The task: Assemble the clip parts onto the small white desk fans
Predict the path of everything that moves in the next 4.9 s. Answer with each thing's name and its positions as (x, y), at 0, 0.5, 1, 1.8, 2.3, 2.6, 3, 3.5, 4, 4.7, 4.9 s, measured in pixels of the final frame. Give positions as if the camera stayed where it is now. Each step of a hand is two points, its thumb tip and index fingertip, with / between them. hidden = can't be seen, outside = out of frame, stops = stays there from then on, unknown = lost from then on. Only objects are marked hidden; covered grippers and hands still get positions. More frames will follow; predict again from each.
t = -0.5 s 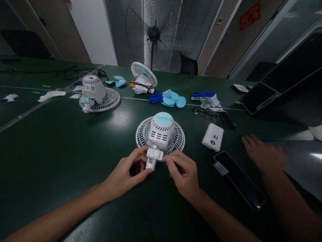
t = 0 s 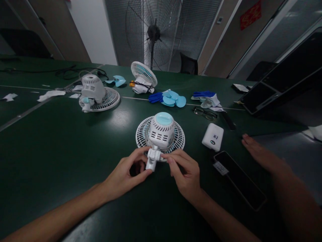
right hand: (170, 159)/(161, 157) (169, 158)/(162, 157) (169, 160)/(160, 158) (167, 159)/(163, 160) (162, 160)/(161, 156) (163, 158)/(163, 153) (166, 164)/(163, 159) (165, 163)/(161, 157) (164, 159)/(161, 155) stops

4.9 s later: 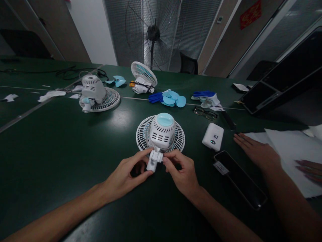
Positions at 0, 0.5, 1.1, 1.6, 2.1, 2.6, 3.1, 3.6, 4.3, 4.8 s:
left hand: (151, 172)/(155, 150) (151, 173)/(155, 151) (151, 172)/(155, 150) (150, 171)/(153, 149) (151, 173)/(155, 150) (151, 172)/(155, 150) (151, 171)/(154, 149) (150, 172)/(153, 150) (155, 167)/(162, 155) (154, 166)/(162, 153)

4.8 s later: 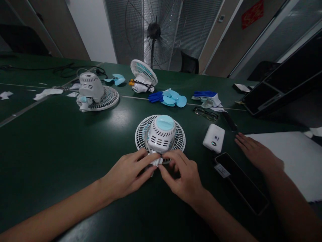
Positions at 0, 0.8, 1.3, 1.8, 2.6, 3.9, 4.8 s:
white desk fan with blue cap: (161, 136) (132, 142) (83, 126) (22, 106) stops
white desk fan without cap: (96, 92) (96, 92) (96, 92) (96, 92) hidden (153, 128) (177, 146)
white clip bracket: (84, 106) (84, 106) (84, 106) (84, 106) hidden (137, 145) (142, 163)
light blue knob bolt: (84, 99) (84, 99) (84, 99) (84, 99) (84, 99) (171, 154) (177, 179)
left hand: (153, 169)/(162, 156) (104, 162)/(108, 150) unknown
right hand: (162, 165)/(162, 160) (163, 161)/(164, 175) (160, 161)/(161, 175) (160, 163)/(160, 175) (161, 165)/(158, 170) (165, 157)/(169, 145) (170, 174)/(170, 175)

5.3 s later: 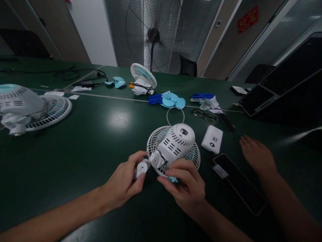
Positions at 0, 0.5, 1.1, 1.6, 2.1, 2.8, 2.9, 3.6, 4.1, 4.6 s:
white desk fan without cap: (174, 146) (174, 146) (175, 144) (175, 146) (176, 146) (175, 145) (175, 145) (169, 140) (164, 138) (165, 137)
white clip bracket: (142, 168) (143, 162) (147, 157) (149, 161) (151, 163) (151, 168) (150, 167) (150, 164) stops
light blue knob bolt: (172, 179) (171, 166) (163, 163) (161, 168) (161, 169) (159, 167) (158, 165) (157, 161) (159, 164) (158, 165)
left hand: (145, 174)/(148, 157) (148, 164)/(147, 155) (146, 164)/(146, 152) (145, 168)/(148, 149) (148, 177)/(153, 154) (148, 171)/(155, 156) (147, 167)/(155, 155) (150, 179)/(152, 149) (152, 183)/(153, 152) (151, 181)/(153, 152)
right hand: (165, 174)/(167, 174) (170, 173)/(161, 168) (166, 170)/(158, 167) (165, 173)/(158, 174) (166, 177)/(158, 178) (166, 173)/(157, 173) (165, 174)/(156, 173) (169, 167)/(158, 166) (161, 166)/(161, 166) (168, 169)/(159, 165)

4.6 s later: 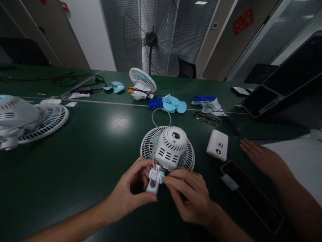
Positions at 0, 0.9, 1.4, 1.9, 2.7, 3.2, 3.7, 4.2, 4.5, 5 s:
right hand: (174, 185)/(163, 181) (167, 183)/(166, 179) (170, 181)/(165, 179) (172, 183)/(162, 181) (174, 180)/(165, 181) (172, 179)/(166, 178) (168, 182)/(167, 182) (170, 181)/(166, 182) (170, 185)/(166, 185) (173, 178)/(166, 176)

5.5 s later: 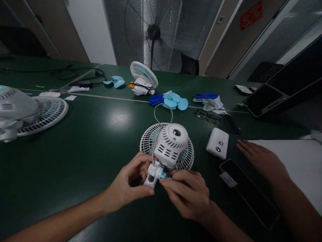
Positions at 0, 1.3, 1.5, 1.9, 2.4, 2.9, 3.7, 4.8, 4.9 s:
right hand: (170, 184)/(162, 182) (173, 177)/(167, 175) (171, 183)/(164, 181) (170, 182)/(164, 181) (170, 181)/(163, 179) (172, 175)/(165, 175) (172, 176)/(165, 176) (172, 176)/(162, 174) (172, 175)/(162, 173)

